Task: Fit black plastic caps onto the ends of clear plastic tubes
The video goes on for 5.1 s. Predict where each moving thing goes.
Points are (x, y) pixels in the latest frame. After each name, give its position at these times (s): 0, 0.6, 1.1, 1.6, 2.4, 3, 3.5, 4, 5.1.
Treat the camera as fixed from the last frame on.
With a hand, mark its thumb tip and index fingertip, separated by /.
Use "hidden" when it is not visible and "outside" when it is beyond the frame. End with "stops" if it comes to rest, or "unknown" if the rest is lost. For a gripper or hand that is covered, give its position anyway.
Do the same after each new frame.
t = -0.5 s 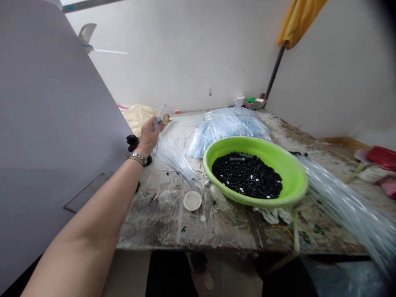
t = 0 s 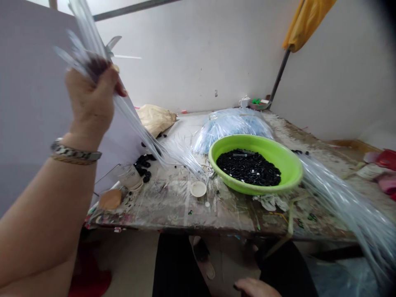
bunch of clear plastic tubes: (118, 95) (146, 290) (207, 296) (208, 296) outside outside outside outside outside
left hand: (115, 75)/(135, 98) (182, 267)/(176, 273) (235, 282)/(228, 285) (228, 270)/(226, 275) (220, 257)/(214, 264) (237, 269)/(236, 270) (238, 280)/(241, 271) (234, 288)/(239, 265) unknown

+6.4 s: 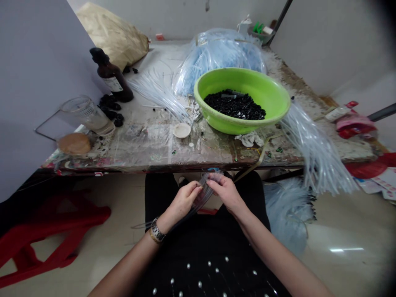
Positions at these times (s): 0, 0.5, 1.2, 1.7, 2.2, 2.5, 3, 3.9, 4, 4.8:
bunch of clear plastic tubes: (189, 209) (190, 211) (188, 198) (188, 194) (181, 183) (176, 180) (173, 178) (168, 175) (168, 174) (162, 171)
black plastic cap: hidden hidden hidden hidden (205, 157) (209, 143) (201, 129) (192, 127) (190, 126) (185, 128)
left hand: (202, 188)/(202, 194) (211, 196)/(211, 193) (204, 187)/(204, 190) (205, 187)/(204, 189) (193, 176)/(190, 185) (187, 171)/(183, 181) (184, 170)/(183, 180) (178, 167)/(178, 171) (178, 167)/(178, 172) (171, 161)/(171, 169)
right hand: (206, 181)/(203, 179) (206, 184)/(204, 185) (204, 180)/(201, 174) (202, 177)/(198, 175) (207, 165)/(203, 160) (212, 146)/(207, 146) (204, 132)/(199, 132) (192, 129)/(191, 132) (191, 129)/(189, 131) (187, 128)/(184, 131)

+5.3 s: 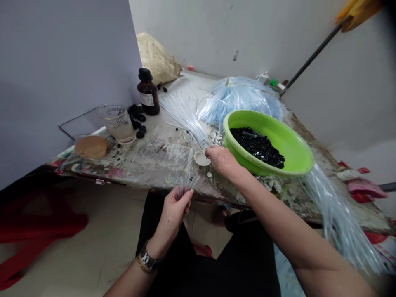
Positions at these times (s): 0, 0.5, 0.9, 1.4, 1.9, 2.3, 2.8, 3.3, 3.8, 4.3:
bunch of clear plastic tubes: (179, 198) (179, 198) (177, 198) (180, 200) (188, 202) (191, 203) (196, 204) (200, 209) (202, 210) (203, 212)
black plastic cap: (207, 155) (202, 155) (205, 154) (211, 161) (223, 186) (225, 188) (227, 191) (229, 198) (229, 203) (230, 208)
left hand: (192, 190)/(189, 199) (192, 191)/(188, 198) (190, 189)/(186, 200) (194, 192)/(194, 195) (202, 198)/(201, 198) (205, 202)/(203, 201) (209, 207)/(207, 209) (215, 213)/(212, 219) (218, 211)/(215, 216) (218, 213)/(217, 219)
right hand: (210, 156)/(207, 158) (206, 158)/(204, 160) (207, 153)/(204, 156) (213, 164)/(211, 167) (225, 189)/(226, 193) (227, 191)/(227, 195) (230, 194)/(230, 199) (232, 201)/(233, 206) (232, 207)/(234, 213) (234, 211)/(236, 219)

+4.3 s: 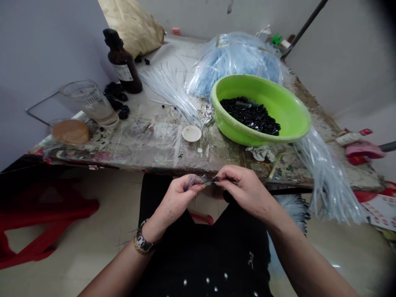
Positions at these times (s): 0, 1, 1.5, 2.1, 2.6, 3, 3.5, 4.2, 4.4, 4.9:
bunch of clear plastic tubes: (189, 185) (192, 187) (193, 187) (194, 188) (196, 189) (195, 188) (195, 189) (197, 190) stops
black plastic cap: (215, 179) (215, 183) (214, 183) (215, 185) (216, 189) (216, 186) (216, 187) (217, 190) (217, 191) (217, 194)
left hand: (203, 185)/(203, 190) (206, 187)/(206, 192) (207, 187)/(206, 194) (209, 188)/(208, 192) (211, 191)/(210, 196) (212, 192)/(209, 191) (212, 191)/(207, 196) (213, 194)/(209, 197) (214, 192)/(207, 199) (214, 195)/(207, 202)
right hand: (218, 181)/(220, 188) (219, 185)/(220, 191) (217, 185)/(219, 191) (220, 187)/(217, 190) (219, 190)/(219, 197) (220, 187)/(218, 190) (223, 189)/(217, 189) (220, 192)/(221, 198) (222, 193)/(217, 191) (223, 195)/(220, 196)

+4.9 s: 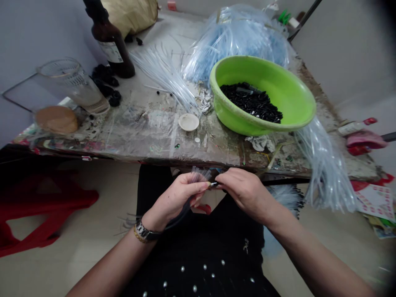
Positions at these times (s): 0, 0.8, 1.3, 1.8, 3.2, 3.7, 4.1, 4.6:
black plastic cap: (214, 184) (218, 183) (221, 178) (219, 179) (218, 184) (217, 178) (220, 173) (230, 174)
left hand: (211, 185)/(204, 192) (215, 185)/(207, 192) (214, 186)/(209, 187) (212, 187)/(208, 189) (211, 189)/(209, 196) (211, 184)/(208, 186) (203, 180)/(203, 178) (202, 178)/(199, 178)
right hand: (220, 185)/(217, 187) (220, 185)/(216, 189) (225, 177)/(223, 184) (219, 181)/(220, 187) (220, 187)/(222, 193) (220, 177)/(219, 183) (221, 177)/(217, 175) (235, 172)/(232, 181)

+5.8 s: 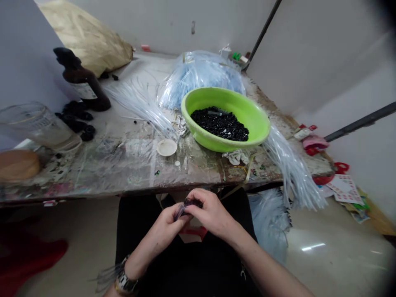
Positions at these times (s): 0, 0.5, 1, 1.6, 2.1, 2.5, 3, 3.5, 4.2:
black plastic cap: (187, 203) (197, 208) (194, 205) (195, 205) (194, 207) (195, 211) stops
handful of black plastic caps: hidden hidden hidden (218, 131) (237, 103) (246, 103) (215, 155) (201, 153) (192, 154)
right hand: (188, 207)/(189, 209) (230, 146)/(225, 140) (216, 139)/(215, 129) (214, 137)/(214, 132) (233, 92)/(235, 98) (246, 92)/(244, 95) (211, 145)/(213, 151) (192, 153)/(193, 156) (188, 157)/(190, 156)

